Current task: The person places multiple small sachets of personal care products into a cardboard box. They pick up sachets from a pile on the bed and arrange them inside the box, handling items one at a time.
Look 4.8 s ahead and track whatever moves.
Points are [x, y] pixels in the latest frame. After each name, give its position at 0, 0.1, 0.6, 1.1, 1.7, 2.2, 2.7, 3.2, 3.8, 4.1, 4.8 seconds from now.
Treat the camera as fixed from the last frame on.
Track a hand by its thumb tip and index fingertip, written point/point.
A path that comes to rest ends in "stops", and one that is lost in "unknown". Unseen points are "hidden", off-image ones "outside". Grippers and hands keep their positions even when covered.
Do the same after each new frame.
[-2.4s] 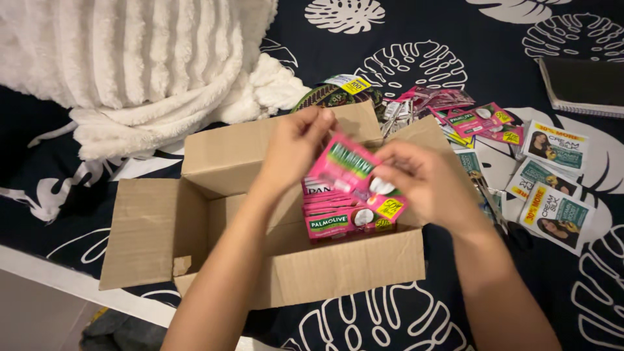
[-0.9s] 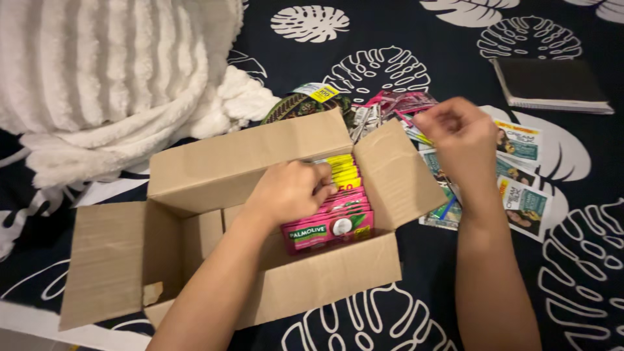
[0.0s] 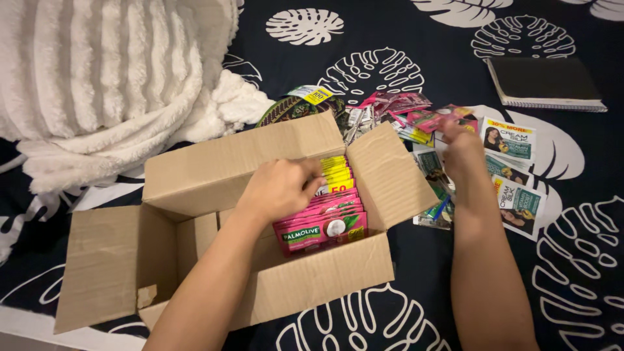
pink Palmolive sachet: [442, 119] [451, 119] [350, 143] [306, 237] [314, 192] [308, 211] [314, 234] [320, 239] stops
pink Palmolive sachet: [427, 130] [427, 130] [427, 130] [427, 130] [427, 130] [427, 130] [427, 130] [437, 121] [398, 64] [308, 166] [302, 230]
left hand: [320, 182]/[316, 175] [319, 181]/[314, 176] [278, 136]/[279, 121] [321, 200]/[302, 194] [321, 200]/[310, 197] [287, 129]/[286, 138] [324, 178]/[316, 177] [323, 179]/[311, 181] [311, 146]/[312, 167] [295, 153]/[316, 161] [308, 234]/[314, 225]
right hand: [450, 120]/[440, 124] [462, 116]/[455, 119] [399, 150]/[394, 136] [344, 215]/[335, 212] [332, 175]/[332, 166] [328, 211]/[326, 207] [329, 214]/[332, 195] [441, 142]/[438, 137] [450, 125]/[425, 98] [381, 197]/[336, 179] [346, 224]/[335, 214]

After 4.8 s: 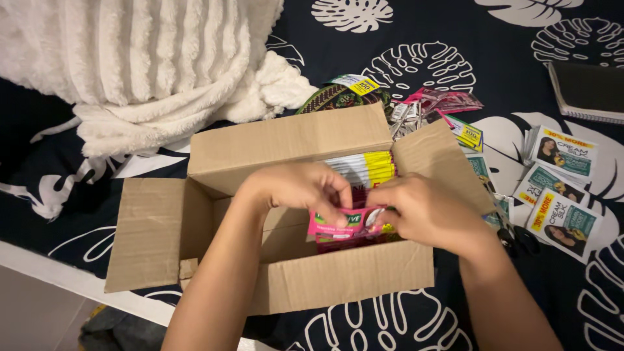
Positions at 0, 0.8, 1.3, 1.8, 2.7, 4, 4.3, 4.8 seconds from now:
pink Palmolive sachet: [351, 221] [351, 232] [369, 238] stops
strip of pink and silver Sunsilk sachets: [431, 104] [431, 104] [431, 104] [416, 114] [475, 156] [481, 180] stops
left hand: [342, 226]/[348, 218] [345, 236]/[344, 221] [337, 231]/[340, 219] [360, 231]/[344, 211] [423, 263]/[402, 196] [349, 218]/[357, 158] [351, 223]/[366, 161] [367, 227]/[366, 154]
right hand: [382, 221]/[372, 210] [378, 236]/[382, 222] [438, 143]/[439, 126] [418, 122]/[408, 98] [465, 191]/[471, 161] [493, 180]/[504, 183] [492, 181]/[503, 184] [513, 175]/[517, 180]

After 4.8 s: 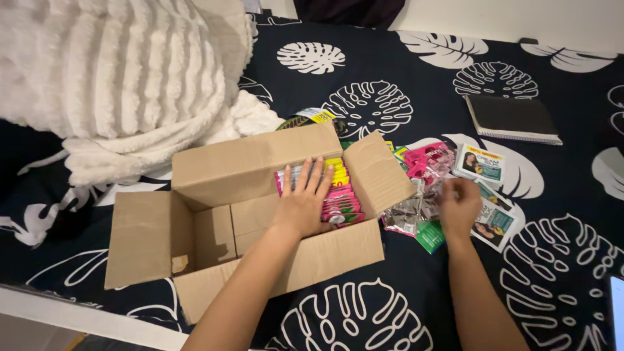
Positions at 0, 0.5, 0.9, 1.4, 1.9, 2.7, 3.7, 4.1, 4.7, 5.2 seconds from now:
strip of pink and silver Sunsilk sachets: [421, 185] [422, 188] [422, 190] [426, 181] [422, 163] stops
green and white Head & Shoulders sachet: [429, 236] [429, 236] [429, 236] [429, 236] [410, 224] [467, 145] [328, 200] [321, 225] [332, 201] [369, 165]
left hand: [333, 230]/[329, 168] [336, 226]/[334, 167] [338, 233]/[340, 170] [338, 230]/[341, 169] [341, 233]/[343, 171] [357, 196]/[339, 141] [308, 235]/[324, 185] [307, 223]/[326, 176] [319, 202]/[313, 193] [327, 215]/[350, 182]
right hand: [446, 181]/[450, 185] [445, 206]/[444, 192] [432, 232]/[423, 209] [451, 191]/[460, 185] [397, 244]/[421, 201] [479, 150]/[473, 145] [353, 193]/[349, 191] [338, 216]/[337, 211] [355, 194]/[356, 189] [393, 165]/[398, 159]

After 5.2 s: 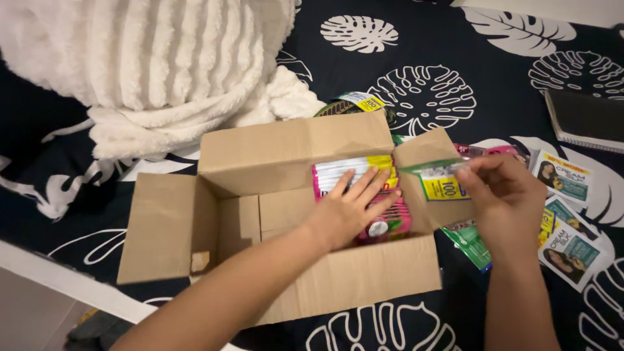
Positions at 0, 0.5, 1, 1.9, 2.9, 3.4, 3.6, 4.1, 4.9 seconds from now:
strip of pink and silver Sunsilk sachets: [487, 153] [487, 153] [487, 153] [479, 191] [508, 189] stops
green and white Head & Shoulders sachet: [436, 172] [379, 218] [363, 235] [373, 236] stops
green and white Head & Shoulders sachet: [524, 208] [524, 208] [524, 208] [524, 208] [512, 198] [510, 195] [562, 157] [422, 187] [386, 218]
left hand: [367, 219]/[400, 185] [365, 238]/[386, 174] [367, 228]/[366, 202] [375, 221]/[373, 183] [374, 216]/[372, 177] [379, 199]/[379, 168] [381, 200]/[379, 168] [382, 209]/[380, 168] [361, 216]/[377, 187]
right hand: [461, 172]/[469, 166] [409, 214]/[408, 209] [385, 230]/[390, 226] [451, 234]/[456, 212] [516, 192]/[517, 188] [527, 188]/[527, 184] [572, 169]/[568, 166] [424, 190]/[425, 177] [386, 228]/[388, 211]

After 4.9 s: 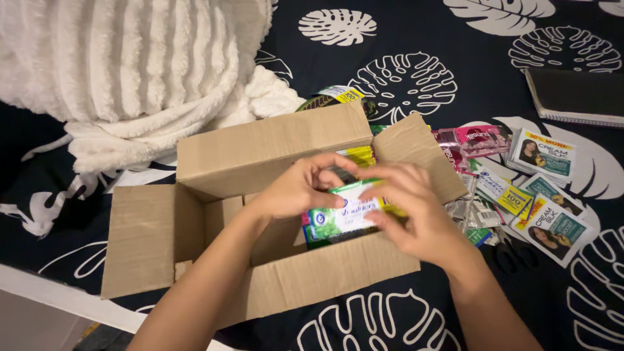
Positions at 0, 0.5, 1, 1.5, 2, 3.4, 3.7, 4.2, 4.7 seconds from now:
green and white Head & Shoulders sachet: [353, 208] [354, 211] [351, 225] [369, 222] [369, 222] hidden hidden hidden hidden
green and white Head & Shoulders sachet: [500, 189] [500, 189] [500, 189] [494, 183] [489, 178] [350, 231] [352, 231] [365, 221] [365, 221]
green and white Head & Shoulders sachet: hidden hidden hidden hidden hidden [500, 199] [500, 199] [491, 195] [487, 193]
left hand: [343, 207]/[357, 177] [341, 213]/[344, 202] [341, 236]/[347, 212] [362, 233]/[366, 187] [364, 212]/[360, 181] [338, 240]/[329, 231] [336, 233]/[329, 228] [349, 238]/[371, 191] [346, 229]/[367, 170]
right hand: [365, 218]/[364, 201] [374, 197]/[372, 189] [375, 220]/[376, 216] [481, 166]/[492, 155] [483, 190]/[507, 169] [370, 221]/[365, 219] [374, 222]/[373, 218] [446, 151]/[453, 143] [474, 201]/[491, 176]

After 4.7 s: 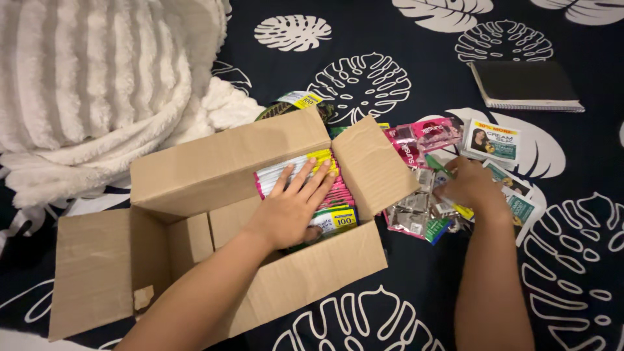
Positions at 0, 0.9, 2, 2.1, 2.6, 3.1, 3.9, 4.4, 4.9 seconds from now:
green and white Head & Shoulders sachet: [449, 185] [377, 189] [316, 231] [314, 233] [319, 228] stops
green and white Head & Shoulders sachet: hidden [447, 175] [447, 175] [447, 175] [447, 175] [442, 173] [436, 171] [463, 141] [317, 211]
left hand: [317, 235]/[331, 175] [314, 191]/[316, 169] [296, 239]/[290, 231] [294, 241]/[291, 234] [303, 246]/[296, 227] [321, 238]/[329, 178] [319, 242]/[328, 177] [322, 235]/[329, 172] [310, 242]/[324, 180]
right hand: [438, 194]/[451, 169] [379, 176]/[376, 163] [347, 216]/[343, 213] [345, 221]/[344, 217] [347, 221]/[343, 216] [402, 157]/[408, 147] [429, 187]/[443, 168] [474, 146]/[487, 143] [347, 199]/[335, 192]

